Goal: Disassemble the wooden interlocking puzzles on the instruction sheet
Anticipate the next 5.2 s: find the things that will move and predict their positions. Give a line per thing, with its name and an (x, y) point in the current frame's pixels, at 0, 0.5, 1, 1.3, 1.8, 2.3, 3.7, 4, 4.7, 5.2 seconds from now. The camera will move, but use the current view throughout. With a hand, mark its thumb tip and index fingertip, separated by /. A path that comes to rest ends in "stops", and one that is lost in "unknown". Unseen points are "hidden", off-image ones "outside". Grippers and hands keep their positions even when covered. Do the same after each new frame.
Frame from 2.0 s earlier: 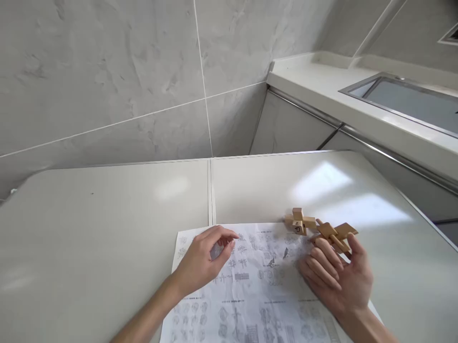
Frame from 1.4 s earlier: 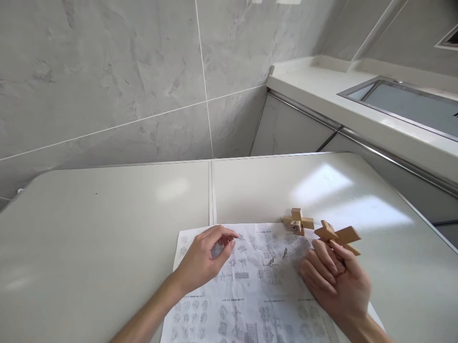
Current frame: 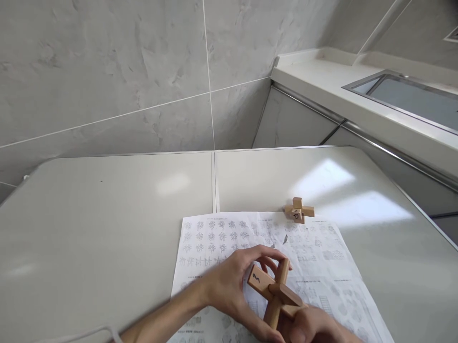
flat wooden puzzle slat with T-shaped slot: (288, 294) (289, 292) (288, 287) (285, 282) (279, 273) (275, 260) (265, 257) (245, 233) (210, 221) (206, 225)
flat wooden puzzle slat with open notch: (268, 286) (268, 282) (267, 279) (266, 281) (264, 277) (258, 259) (274, 239) (280, 234) (274, 242) (270, 253)
flat wooden puzzle slat with oblong slot: (277, 295) (279, 297) (277, 295) (276, 294) (273, 287) (268, 267) (280, 241) (282, 237) (278, 247) (275, 261)
left hand: outside/(289, 263) outside/(288, 266) outside/(287, 257) outside/(299, 293) outside/(289, 276) (277, 334)/(265, 226) (267, 262)/(263, 257) (247, 233)/(243, 237) (223, 220)/(208, 225) (252, 236)/(253, 228)
right hand: (287, 333)/outside (294, 336)/outside (282, 311)/outside (283, 289)/outside (286, 276)/outside (282, 271)/(291, 306) (285, 252)/(286, 283) (288, 247)/(292, 276) (286, 256)/(290, 287) (279, 272)/(291, 306)

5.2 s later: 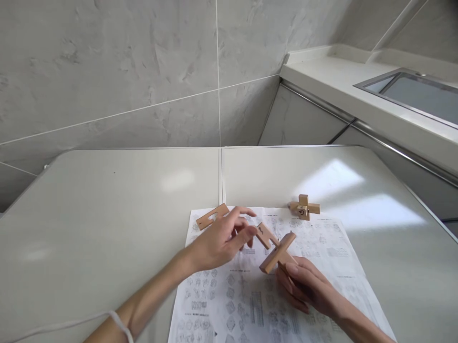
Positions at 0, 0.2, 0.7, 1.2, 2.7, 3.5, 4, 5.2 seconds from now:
flat wooden puzzle slat with open notch: (274, 245) (272, 250) (272, 256) (271, 258) (270, 253) (271, 254) (270, 247) (257, 225)
flat wooden puzzle slat with oblong slot: (278, 252) (276, 259) (274, 261) (274, 267) (283, 268) (281, 270) (291, 263) (290, 246)
left hand: (258, 226)/(258, 220) (272, 239)/(269, 245) (268, 240)/(262, 245) (268, 243)/(262, 246) (264, 238)/(258, 244) (263, 238)/(259, 245) (262, 234)/(258, 240) (255, 228)/(251, 229)
right hand: (283, 262)/(293, 294) (282, 270)/(292, 302) (289, 280)/(270, 257) (291, 290)/(274, 265) (288, 273)/(282, 260) (285, 273)/(283, 263) (287, 259)/(287, 254) (292, 243)/(290, 224)

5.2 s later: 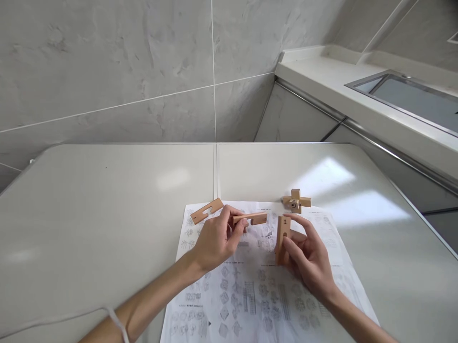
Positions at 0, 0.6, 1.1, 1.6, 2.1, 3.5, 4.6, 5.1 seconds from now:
flat wooden puzzle slat with open notch: (250, 218) (251, 229) (252, 226) (248, 241) (248, 248) hidden hidden (206, 214)
flat wooden puzzle slat with oblong slot: (282, 238) (272, 239) (270, 241) (262, 237) (261, 244) (251, 243) (221, 225) (216, 224)
left hand: (248, 221)/(245, 223) (249, 233)/(251, 224) (248, 232)/(251, 222) (263, 254)/(262, 226) (266, 269)/(267, 227) (253, 258)/(266, 231) (221, 223)/(235, 218) (234, 235)/(245, 230)
right hand: (283, 235)/(282, 218) (274, 242)/(268, 243) (272, 237)/(269, 237) (265, 246)/(259, 239) (264, 249)/(259, 240) (263, 252)/(253, 241) stops

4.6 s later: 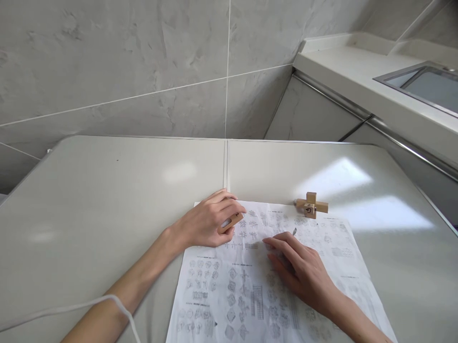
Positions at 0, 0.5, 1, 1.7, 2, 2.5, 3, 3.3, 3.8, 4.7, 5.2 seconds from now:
flat wooden puzzle slat with oblong slot: (230, 224) (225, 223) (219, 222) stops
left hand: (230, 222)/(246, 219) (244, 235)/(256, 232) (253, 252)/(258, 258) stops
right hand: (274, 254)/(265, 244) (274, 253)/(265, 244) (275, 251)/(265, 244) (276, 250)/(264, 245) (275, 250)/(264, 245) (276, 250)/(264, 245) (276, 250)/(264, 245) (276, 250)/(265, 245) (275, 251)/(264, 244) (291, 237)/(305, 208) (299, 229)/(309, 202)

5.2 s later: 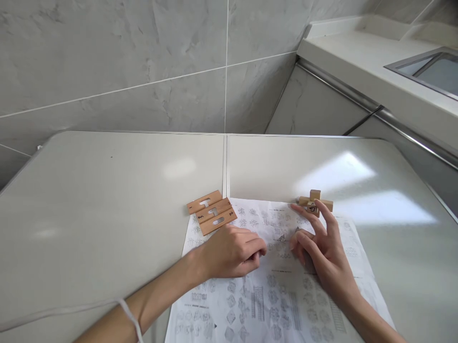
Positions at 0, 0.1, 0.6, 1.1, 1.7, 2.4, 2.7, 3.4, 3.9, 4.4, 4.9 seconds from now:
chunky light wooden cross puzzle: (315, 203) (315, 203) (315, 203) (318, 204) (320, 205) (293, 224) (282, 251) (272, 269) (271, 273) (270, 270) (268, 266)
left hand: (254, 249)/(261, 257) (254, 250)/(261, 257) (254, 250)/(261, 257) (254, 249)/(261, 257) (254, 250)/(261, 257) (257, 250)/(266, 247) (276, 276)/(268, 227) (277, 305)/(274, 254) (276, 309)/(271, 260) (278, 309)/(269, 261) (281, 308)/(264, 254)
right hand: (302, 229)/(313, 201) (302, 229)/(312, 201) (301, 230)/(311, 204) (306, 229)/(317, 205) (312, 223)/(323, 205) (301, 249)/(297, 253) (305, 266)/(304, 285) (282, 275)/(273, 278) (272, 275)/(273, 279) (277, 268)/(271, 272) (276, 265)/(274, 263)

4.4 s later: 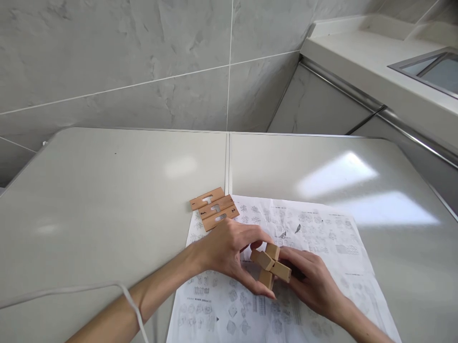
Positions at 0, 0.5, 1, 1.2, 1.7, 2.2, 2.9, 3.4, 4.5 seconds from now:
chunky light wooden cross puzzle: (271, 265) (269, 260) (269, 258) (269, 257) (269, 259) (271, 255) (269, 246) (269, 241) (272, 251)
left hand: (278, 302)/(270, 255) (282, 301)/(265, 249) (281, 295)/(266, 246) (280, 291)/(267, 246) (281, 293)/(268, 249) (280, 289)/(270, 243) (279, 276)/(265, 234) (280, 273)/(265, 231) (282, 285)/(269, 238)
right hand: (278, 263)/(272, 267) (277, 261)/(275, 259) (284, 259)/(274, 254) (284, 258)/(275, 251) (287, 261)/(273, 251) (284, 257)/(273, 247) (282, 257)/(272, 237) (281, 245)/(276, 235) (287, 254)/(284, 250)

